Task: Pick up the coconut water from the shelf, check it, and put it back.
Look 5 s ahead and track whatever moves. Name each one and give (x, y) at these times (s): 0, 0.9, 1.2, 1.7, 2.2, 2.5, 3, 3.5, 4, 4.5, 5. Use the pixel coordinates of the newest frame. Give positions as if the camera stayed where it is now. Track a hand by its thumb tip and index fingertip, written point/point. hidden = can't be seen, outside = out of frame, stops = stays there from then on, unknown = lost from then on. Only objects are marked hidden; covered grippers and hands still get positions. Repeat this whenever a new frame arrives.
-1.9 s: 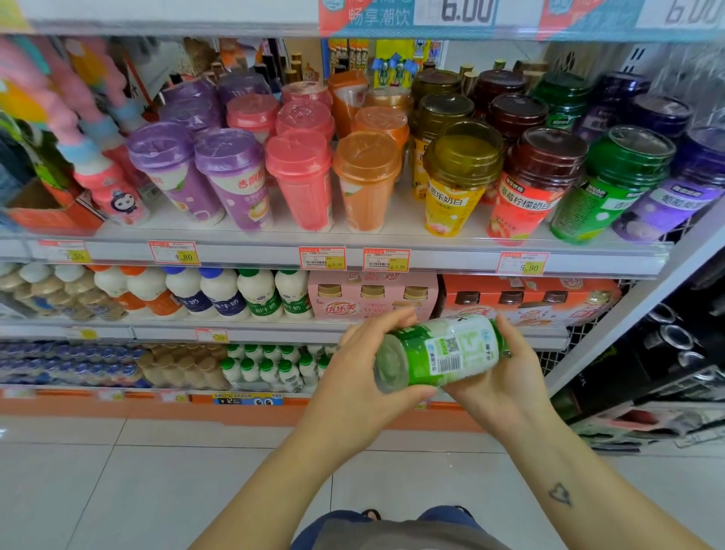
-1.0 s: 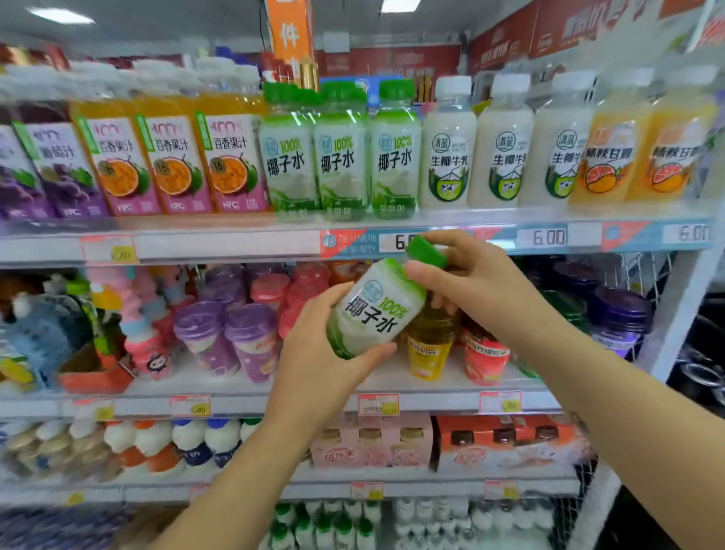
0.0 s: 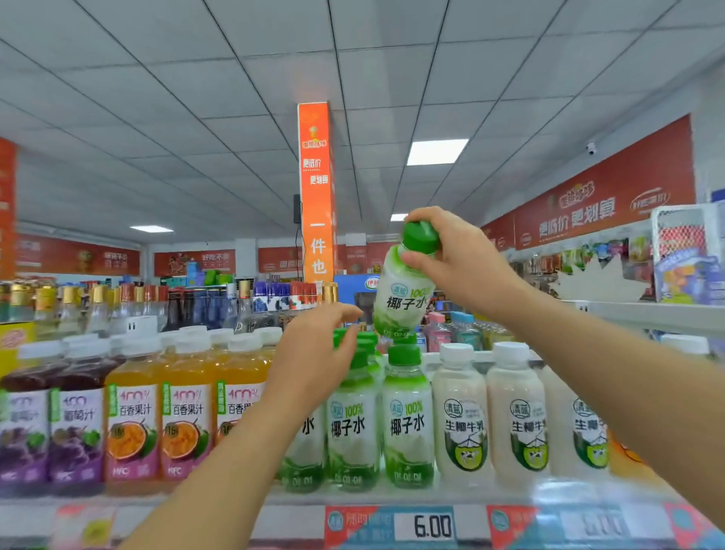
green-capped coconut water bottle: (404, 284) (404, 339) (405, 344) (405, 344) (405, 344) hidden hidden hidden hidden hidden hidden
green-capped coconut water bottle: hidden hidden (404, 335) (406, 336) (400, 260) (388, 323) outside outside outside outside outside
left hand: (358, 322)/(363, 306) (353, 333)/(362, 336) (353, 333)/(362, 336) (352, 333)/(364, 338) (361, 303)/(362, 273) (365, 367)/(349, 294) outside outside outside outside outside
right hand: (400, 250)/(401, 216) (385, 341)/(384, 340) (389, 313)/(395, 315) (394, 330)/(402, 332) (435, 239)/(432, 220) (445, 299)/(433, 278) outside outside outside outside outside

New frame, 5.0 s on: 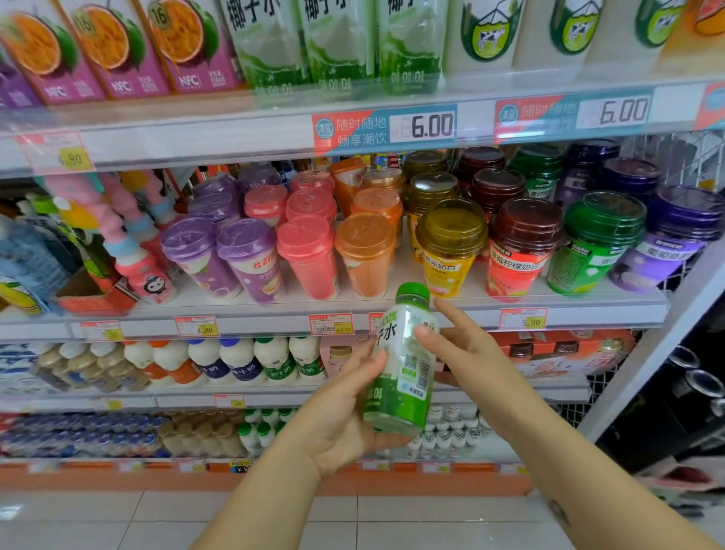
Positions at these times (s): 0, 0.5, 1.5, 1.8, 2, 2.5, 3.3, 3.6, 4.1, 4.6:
green-capped coconut water bottle: (403, 363) (408, 359) (426, 361) (444, 389) (446, 402) (422, 320) outside outside outside outside
left hand: (399, 356)/(406, 339) (391, 360)/(423, 375) (414, 384)/(395, 339) (412, 395)/(419, 362) (404, 409)/(412, 381) (386, 337)/(414, 334) (463, 47)/outside outside outside outside
right hand: (413, 324)/(420, 291) (414, 342)/(416, 319) (442, 323)/(421, 329) (462, 358)/(429, 351) (462, 367)/(433, 359) (435, 280)/(420, 270) outside unknown

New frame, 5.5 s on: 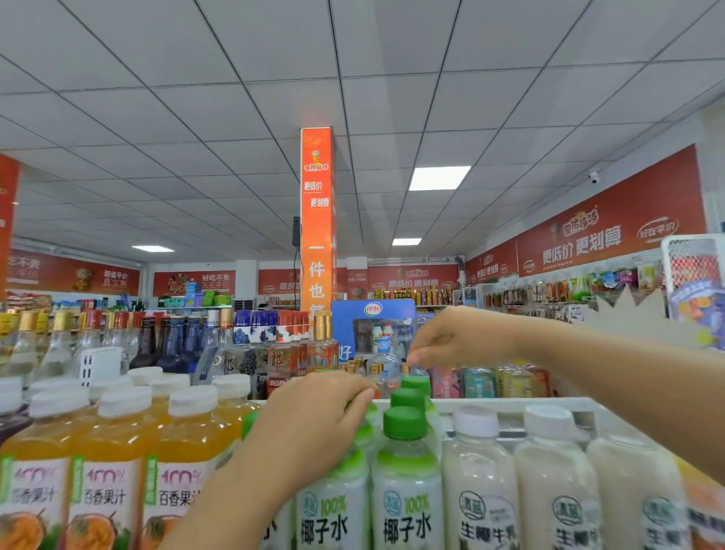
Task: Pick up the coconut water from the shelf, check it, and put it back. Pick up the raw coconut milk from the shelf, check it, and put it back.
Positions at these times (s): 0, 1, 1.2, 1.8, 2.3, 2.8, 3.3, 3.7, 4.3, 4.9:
white raw coconut milk bottle: (481, 488) (517, 481) outside outside outside outside outside outside outside hidden
left hand: (375, 378)/(383, 385) (487, 477)/(484, 420) outside unknown
right hand: (402, 358)/(408, 362) (510, 519)/(489, 374) outside/(550, 506) outside outside outside outside outside outside outside

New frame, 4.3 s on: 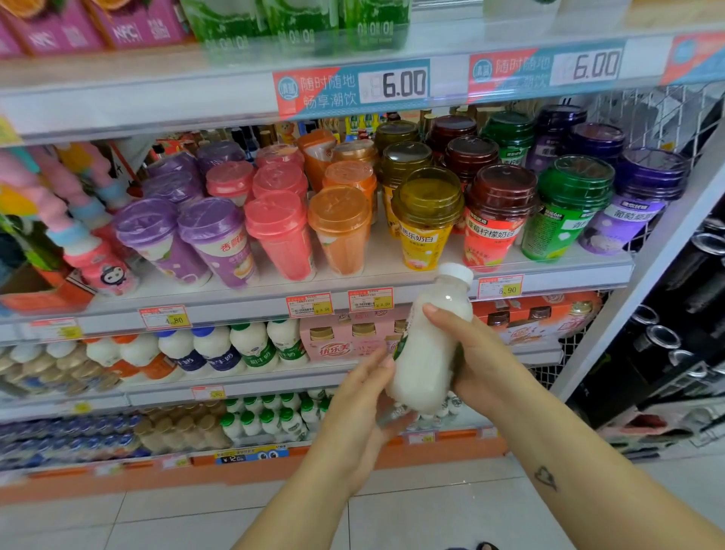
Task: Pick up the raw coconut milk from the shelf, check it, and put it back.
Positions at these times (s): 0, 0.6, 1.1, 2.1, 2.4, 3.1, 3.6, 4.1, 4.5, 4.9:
white raw coconut milk bottle: (432, 338) (430, 361) (456, 332) outside outside outside outside stops
white raw coconut milk bottle: (519, 9) (519, 9) (519, 9) (519, 9) (519, 9) (519, 9) outside outside (500, 149) (464, 302)
left hand: (399, 355)/(404, 344) (436, 380)/(412, 328) (414, 341)/(422, 321) outside outside outside outside outside outside (467, 343)/(451, 297)
right hand: (423, 310)/(419, 302) (449, 331)/(422, 345) (477, 302)/(453, 303) outside outside outside outside outside outside (478, 226)/(486, 240)

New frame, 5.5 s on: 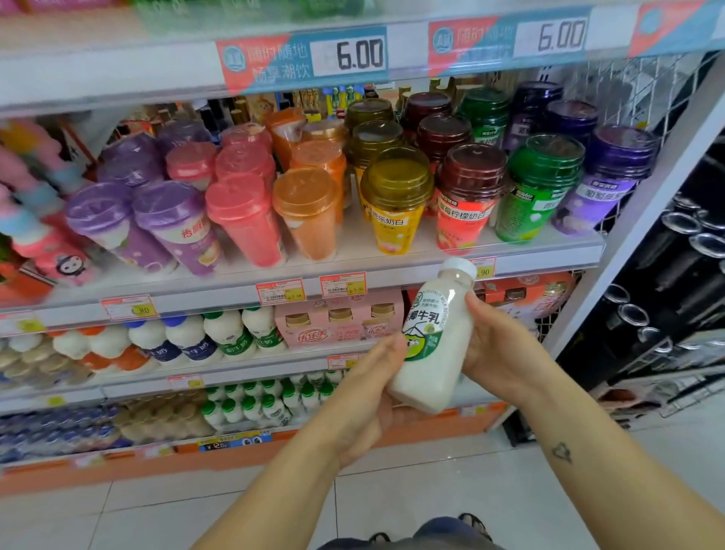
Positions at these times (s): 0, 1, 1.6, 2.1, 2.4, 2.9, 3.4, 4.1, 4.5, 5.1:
white raw coconut milk bottle: (435, 337) (398, 341) (411, 344) (415, 334) (433, 288) (464, 176) outside outside outside outside
left hand: (410, 335)/(428, 333) (383, 321)/(436, 338) (374, 316)/(396, 303) (373, 324)/(389, 313) (416, 330)/(423, 296) (487, 223)/(464, 131) outside outside outside outside
right hand: (464, 304)/(421, 298) (427, 298)/(415, 280) (421, 309)/(405, 324) (412, 306)/(420, 281) (436, 288)/(426, 210) (525, 132)/(528, 2) unknown

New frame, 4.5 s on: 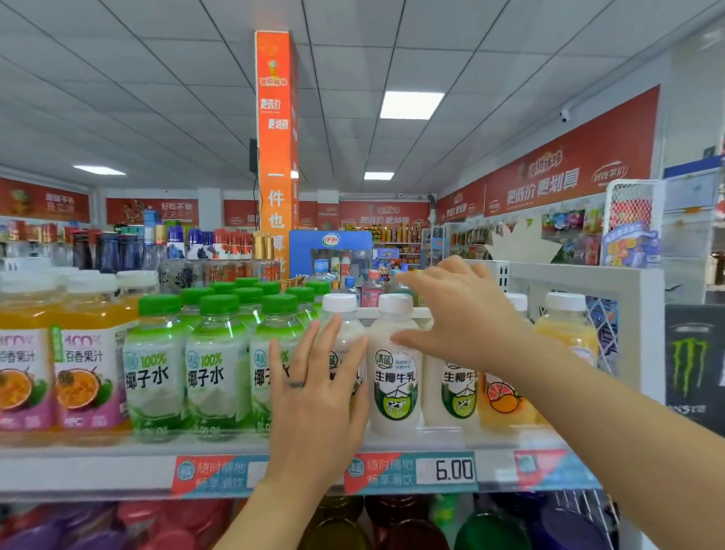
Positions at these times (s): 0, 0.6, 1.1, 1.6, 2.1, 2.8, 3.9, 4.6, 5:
white raw coconut milk bottle: (453, 386) (455, 371) (487, 465) outside outside outside outside outside outside
left hand: (360, 377)/(357, 336) (404, 350)/(400, 306) (460, 497)/(453, 427) outside outside outside outside outside outside
right hand: (382, 332)/(389, 268) (434, 385)/(433, 291) (477, 516)/(504, 381) outside outside outside outside outside outside

